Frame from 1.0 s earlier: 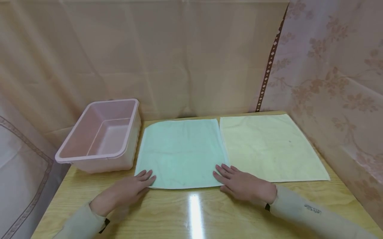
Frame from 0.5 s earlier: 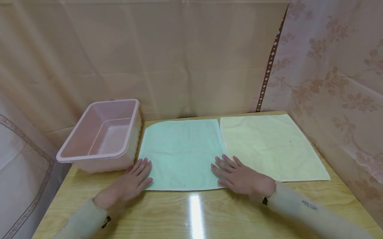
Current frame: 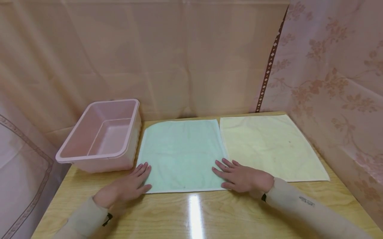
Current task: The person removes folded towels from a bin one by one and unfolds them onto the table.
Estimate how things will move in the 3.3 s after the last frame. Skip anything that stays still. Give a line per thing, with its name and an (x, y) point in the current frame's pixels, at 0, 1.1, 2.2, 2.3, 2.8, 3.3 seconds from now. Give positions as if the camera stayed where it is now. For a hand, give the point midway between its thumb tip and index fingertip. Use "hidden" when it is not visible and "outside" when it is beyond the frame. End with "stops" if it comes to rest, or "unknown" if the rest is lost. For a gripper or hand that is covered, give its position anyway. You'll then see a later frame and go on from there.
left hand: (152, 175) (161, 132) (169, 137) (169, 137) (164, 133) (159, 126)
right hand: (218, 177) (209, 139) stops

